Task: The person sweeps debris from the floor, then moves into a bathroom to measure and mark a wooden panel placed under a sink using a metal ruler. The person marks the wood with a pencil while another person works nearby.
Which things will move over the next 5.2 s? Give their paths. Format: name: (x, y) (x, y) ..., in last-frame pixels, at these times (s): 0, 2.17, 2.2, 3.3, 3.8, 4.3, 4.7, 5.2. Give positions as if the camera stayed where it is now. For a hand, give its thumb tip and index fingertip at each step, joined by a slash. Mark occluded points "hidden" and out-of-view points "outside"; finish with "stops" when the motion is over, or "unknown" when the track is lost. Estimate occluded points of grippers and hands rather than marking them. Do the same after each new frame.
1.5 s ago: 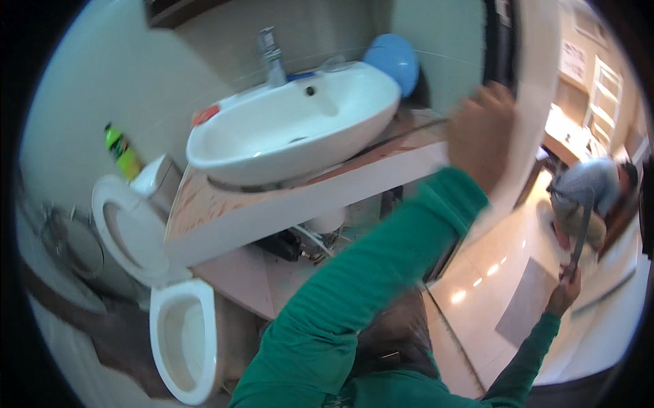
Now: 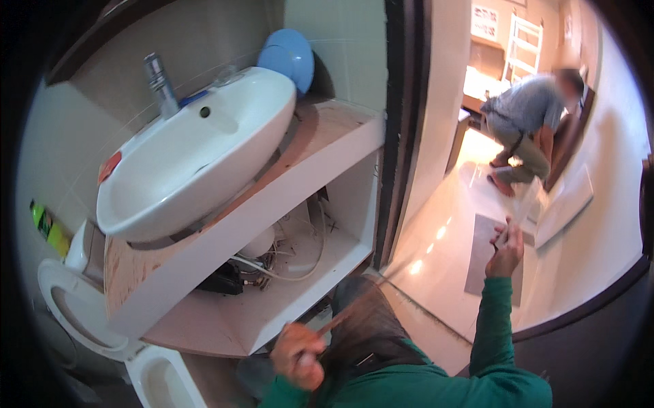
metal ruler: (524, 207) (406, 166) (397, 172) (402, 144) (404, 136) (404, 133) (405, 130) (396, 128)
left hand: (311, 354)/(314, 346) (376, 210)/(360, 182) (388, 211)/(372, 186) (358, 131)/(357, 124) (357, 130)/(357, 123) (359, 125)/(355, 122) (363, 126)/(357, 124) (355, 136)/(344, 140)
right hand: (515, 224)/(508, 217) (397, 234)/(398, 205) (393, 236)/(402, 201) (441, 172)/(438, 156) (440, 154)/(437, 145) (432, 150)/(440, 147) (431, 145)/(442, 143) (424, 141)/(435, 137)

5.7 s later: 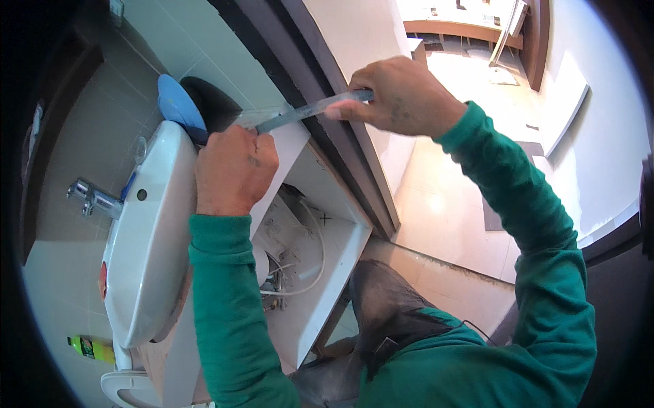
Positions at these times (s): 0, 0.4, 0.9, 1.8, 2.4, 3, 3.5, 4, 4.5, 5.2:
metal ruler: (310, 109) (311, 112) (294, 111) (297, 113) (313, 114) (303, 107) (550, 89) (532, 110) (512, 121) (521, 126)
left hand: (256, 136)/(247, 150) (260, 140)/(247, 154) (239, 137)/(224, 145) (257, 128)/(239, 139) (265, 132)/(258, 136) (260, 116)/(250, 135) (284, 109)/(270, 107) (271, 98)/(255, 88) (318, 316)/(315, 312) (277, 103)/(267, 108)
right hand: (338, 113)/(366, 99) (375, 100)/(375, 91) (348, 100)/(348, 86) (356, 111)/(359, 103) (388, 124)/(391, 116) (365, 113)/(371, 109) (573, 135)/(563, 142) (553, 153)/(542, 160) (535, 164)/(525, 171) (537, 167)/(525, 171)

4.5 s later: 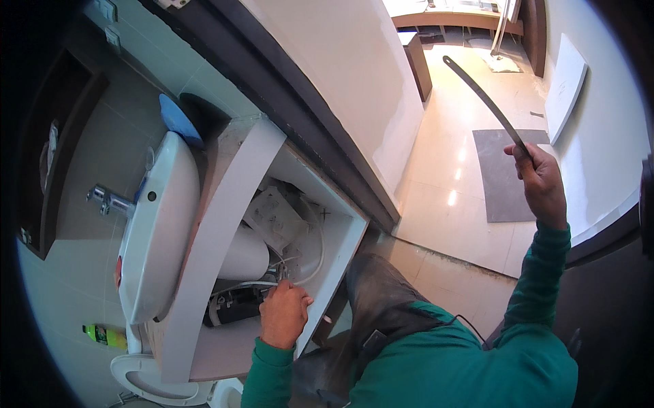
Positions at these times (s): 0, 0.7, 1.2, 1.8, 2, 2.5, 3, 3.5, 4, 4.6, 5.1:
metal ruler: (490, 103) (501, 107) (494, 102) (303, 129) (288, 129) (281, 122) (258, 127) (260, 182) (247, 198) (245, 170) (246, 194)
left hand: (304, 299)/(302, 296) (261, 109)/(255, 114) (245, 117)/(243, 124) (246, 147)/(243, 126) (244, 142)/(242, 130) (243, 145)/(247, 128) (226, 141)/(227, 144) (222, 232)/(213, 198) (217, 243)/(202, 215) (219, 226)/(207, 204) (231, 240)/(204, 215)
right hand: (518, 146)/(510, 155) (520, 149)/(511, 155) (516, 150)/(508, 154) (348, 147)/(352, 133) (327, 139)/(336, 135) (312, 123)/(325, 121) (288, 121)/(298, 116) (301, 184)/(285, 162) (309, 188)/(287, 168) (299, 138)/(287, 132) (305, 170)/(287, 158)

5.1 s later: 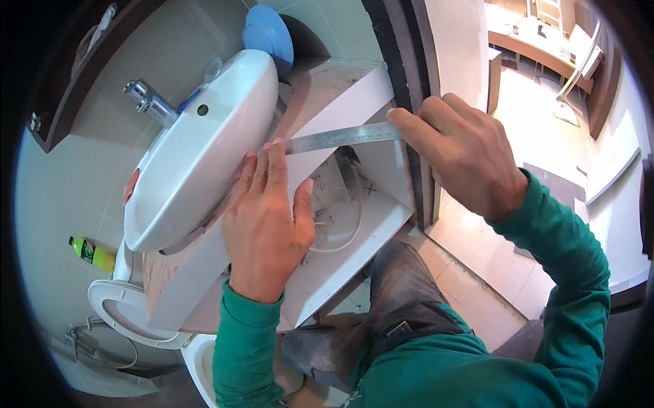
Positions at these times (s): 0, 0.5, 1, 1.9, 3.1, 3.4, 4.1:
metal ruler: (345, 136) (340, 120) (347, 111) (358, 104) (370, 85) (384, 84) (375, 77)
left hand: (300, 185)/(276, 145) (294, 182)/(278, 140) (305, 162)/(289, 130) (319, 146)/(302, 121) (336, 117)/(319, 99) (344, 111)/(329, 84) (335, 106)/(318, 105)
right hand: (421, 136)/(411, 116) (408, 108)/(396, 98) (410, 103)/(404, 95) (418, 106)/(420, 97) (419, 83)/(418, 71) (439, 93)/(438, 83) (431, 80)/(426, 72)

